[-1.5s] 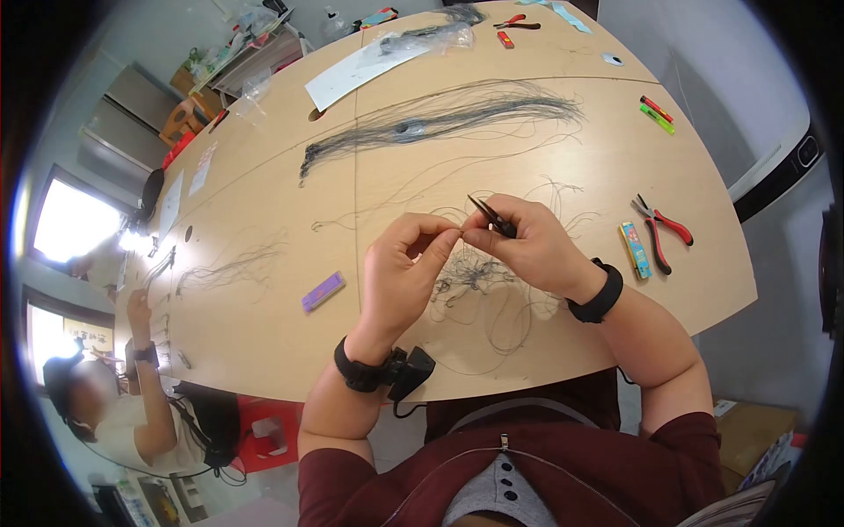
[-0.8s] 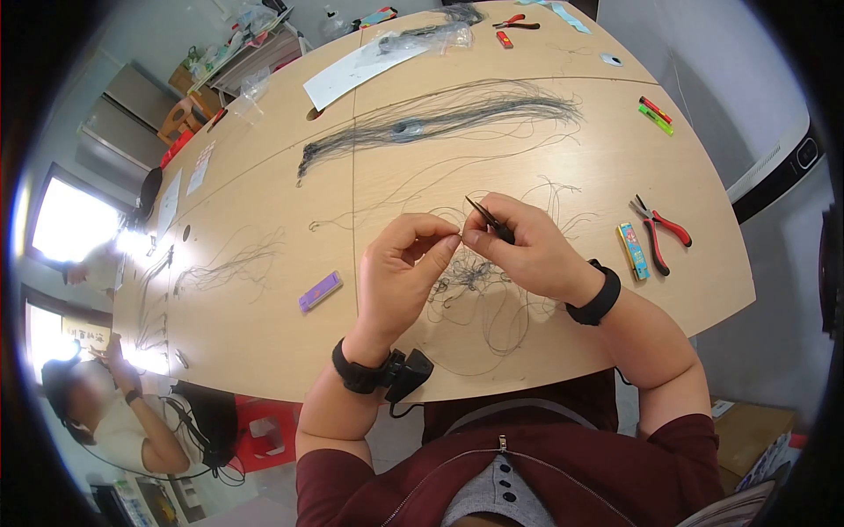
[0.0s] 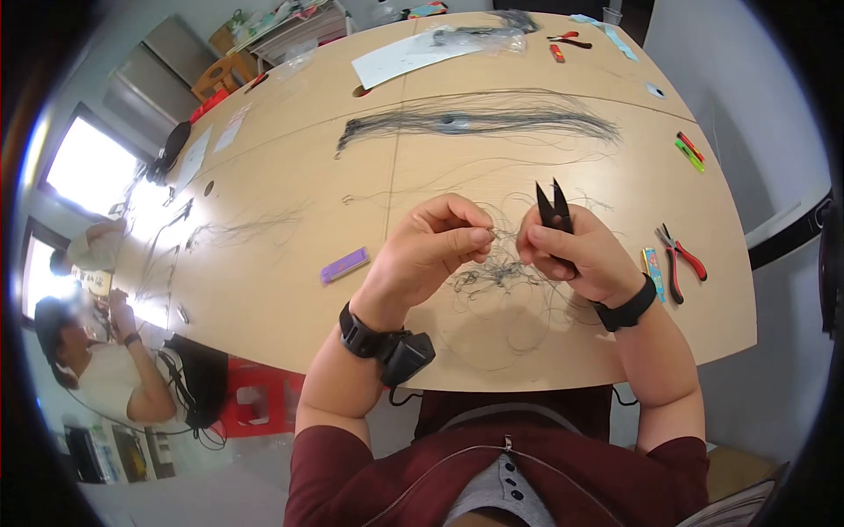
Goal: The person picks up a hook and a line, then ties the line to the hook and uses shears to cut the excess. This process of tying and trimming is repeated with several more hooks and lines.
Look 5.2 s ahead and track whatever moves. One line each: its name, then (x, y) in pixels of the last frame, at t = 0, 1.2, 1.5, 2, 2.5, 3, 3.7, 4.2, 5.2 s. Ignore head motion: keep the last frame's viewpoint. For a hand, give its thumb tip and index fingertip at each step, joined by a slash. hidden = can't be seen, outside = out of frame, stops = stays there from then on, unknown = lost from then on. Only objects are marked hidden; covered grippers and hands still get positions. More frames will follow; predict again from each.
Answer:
black thread shears: (557, 220) (664, 183) (662, 176) (593, 187) (551, 226) (539, 239) (515, 260) (533, 235) (523, 255)
fishing hook with line: (497, 235) (348, 199) (347, 198) hidden hidden hidden hidden hidden hidden
fishing hook with line: hidden hidden hidden hidden (475, 287) (480, 288) (486, 279) (492, 252) (488, 259)
left hand: (478, 231)/(479, 220) (344, 196)/(342, 198) (342, 201)/(336, 199) (461, 279)/(460, 271) (472, 298)/(475, 283) (473, 296)/(472, 287) (474, 285)/(475, 276) (479, 268)/(475, 254) (481, 260)/(479, 262)
right hand: (534, 229)/(526, 242) (670, 146)/(662, 139) (664, 142)/(653, 132) (575, 187)/(558, 189) (540, 238)/(523, 244) (529, 254)/(515, 255) (499, 283)/(502, 275) (505, 252)/(509, 254) (501, 259)/(506, 249)

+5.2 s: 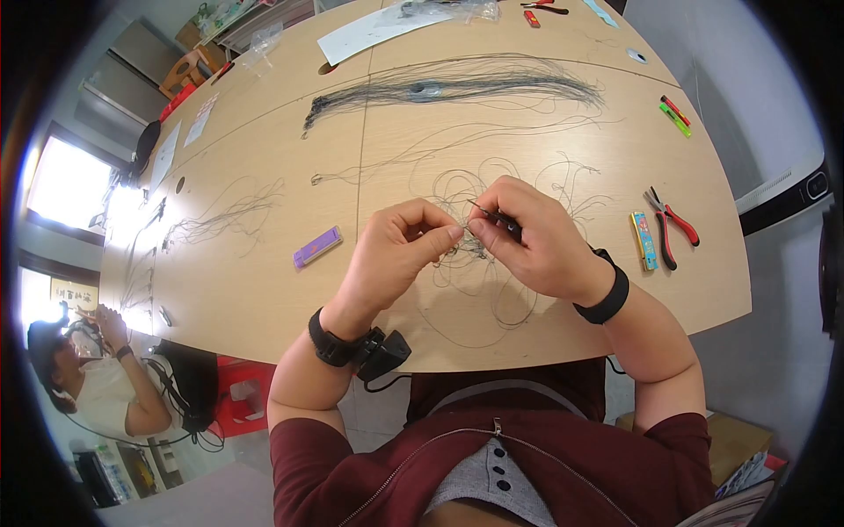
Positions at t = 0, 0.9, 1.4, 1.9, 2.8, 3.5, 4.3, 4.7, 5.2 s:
black thread shears: (504, 221) (506, 207) (478, 227) (480, 224) (479, 229) (477, 239) stops
fishing hook with line: (466, 228) (467, 227) (442, 219) (445, 218) (447, 220) (446, 232) stops
left hand: (458, 230)/(456, 233) (457, 234)/(458, 228) (436, 218)/(439, 215) (440, 220)/(441, 217) (438, 226)/(440, 215) (442, 237)/(438, 230) stops
right hand: (480, 227)/(484, 216) (480, 216)/(482, 214) (468, 247)/(461, 233) (471, 240)/(464, 234) (483, 226)/(465, 256) (477, 239)/(467, 267) stops

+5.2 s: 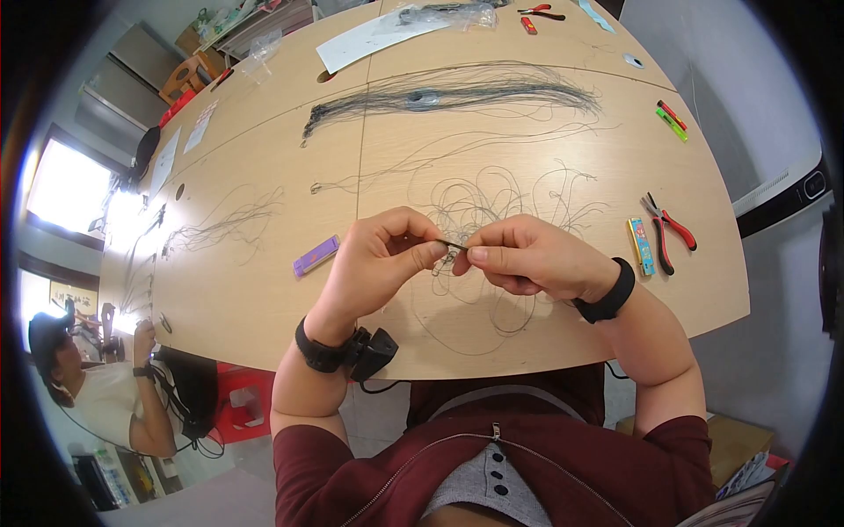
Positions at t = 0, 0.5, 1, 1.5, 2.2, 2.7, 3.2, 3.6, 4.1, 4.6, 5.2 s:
black thread shears: (471, 250) (472, 249) (492, 222) (607, 118) (642, 139) (619, 129) (563, 155) (551, 161) (511, 206) (488, 227) (493, 212)
fishing hook with line: (446, 245) (451, 247) (453, 239) (321, 165) (317, 188) hidden hidden hidden hidden hidden hidden
fishing hook with line: hidden hidden hidden hidden hidden hidden hidden (449, 255) (454, 251) (461, 247) (462, 230)
left hand: (439, 251)/(437, 245) (445, 253)/(444, 247) (445, 240)/(447, 221) (318, 170)/(317, 167) (314, 189)/(309, 189) (429, 251)/(434, 245) (442, 271)/(444, 251) (443, 262)/(443, 249) (446, 253)/(443, 248) (452, 251)/(451, 245) (445, 239)/(441, 229)
right hand: (470, 253)/(461, 278) (474, 246)/(463, 270) (471, 243)/(464, 249) (601, 114)/(588, 120) (637, 110)/(621, 114) (611, 106)/(588, 100) (545, 153)/(524, 158) (532, 161)/(512, 169) (493, 215)/(484, 217) (471, 253)/(476, 245) (475, 228)/(476, 236)

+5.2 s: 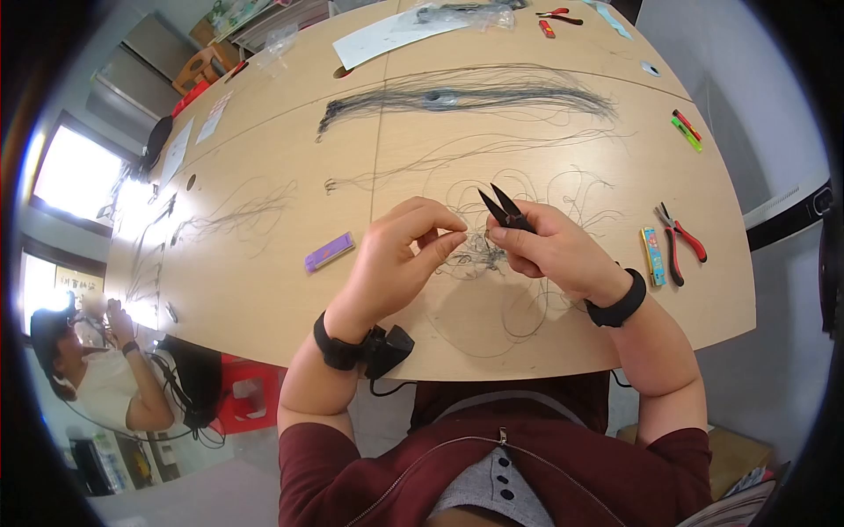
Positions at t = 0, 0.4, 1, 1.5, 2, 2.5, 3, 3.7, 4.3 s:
black thread shears: (510, 216) (505, 224) (518, 207) (513, 212) (492, 213) (505, 234) (505, 232) (494, 229) (488, 236)
fishing hook with line: (479, 233) (481, 239) (489, 224) (485, 229) (466, 222) (469, 229) (467, 225) (467, 220) (464, 228)
left hand: (462, 241)/(458, 230) (476, 249)/(470, 239) (466, 229)/(470, 232) (475, 239)/(478, 232) (457, 228)/(458, 223) (461, 238)/(462, 231) (461, 233)/(461, 222) (461, 233)/(456, 213) (456, 231)/(457, 229)
right hand: (493, 232)/(492, 239) (487, 235)/(487, 243) (501, 221)/(495, 225) (494, 224)/(489, 230) (498, 227)/(485, 223) (493, 248)/(485, 245) (495, 241)/(485, 240) (490, 238)/(479, 244) (491, 243)/(480, 254)

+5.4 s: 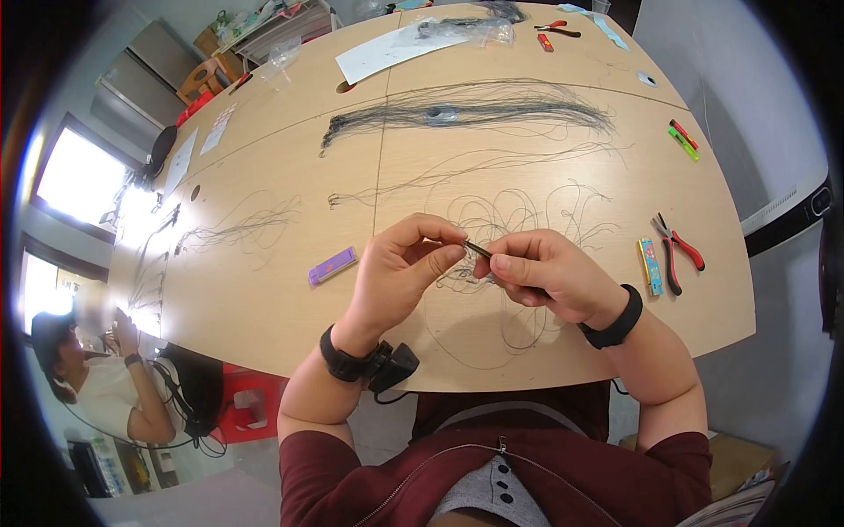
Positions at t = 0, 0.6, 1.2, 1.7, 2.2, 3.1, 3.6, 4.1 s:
black thread shears: (491, 257) (492, 269) (492, 278) (489, 283) (491, 286) (490, 284) (490, 287) (487, 290)
fishing hook with line: (467, 246) (469, 261) (467, 272) (466, 280) (471, 285) stops
left hand: (459, 255)/(458, 236) (462, 267)/(468, 248) (461, 277)/(459, 270) (466, 286)/(466, 279) (464, 290)/(464, 280) (461, 290)/(465, 271) (462, 292)/(460, 281) (462, 293)/(459, 283)
right hand: (494, 259)/(480, 276) (496, 263)/(482, 291) (496, 274)/(486, 303) (493, 278)/(483, 311) (496, 289)/(487, 312) (496, 286)/(489, 312) (495, 287)/(488, 314) (491, 289)/(487, 318)

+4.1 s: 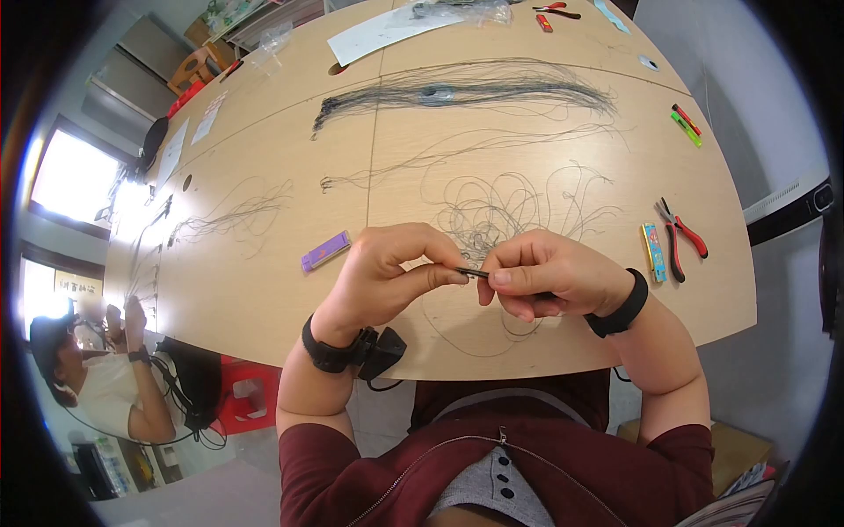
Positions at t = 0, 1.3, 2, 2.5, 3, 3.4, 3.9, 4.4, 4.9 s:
black thread shears: (487, 275) (485, 278) (512, 220) (509, 254) (515, 244) (520, 220) (508, 228) (504, 231) (592, 168)
fishing hook with line: (467, 274) (468, 278) (473, 265) (474, 260) (479, 239) (471, 236) (476, 242) (463, 232) (324, 156)
left hand: (460, 279)/(457, 268) (462, 285)/(462, 274) (460, 266)/(465, 257) (464, 263)/(472, 253) (474, 260)/(474, 239) (457, 244)/(458, 233) (465, 247)/(466, 234) (450, 230)/(450, 224) (315, 158)/(321, 156)
right hand: (491, 275)/(487, 306) (490, 281)/(487, 305) (506, 229)/(487, 227) (485, 268)/(481, 242) (490, 258)/(491, 240) (493, 232)/(492, 229) (487, 239)/(486, 240) (486, 243)/(470, 250) (590, 143)/(568, 153)

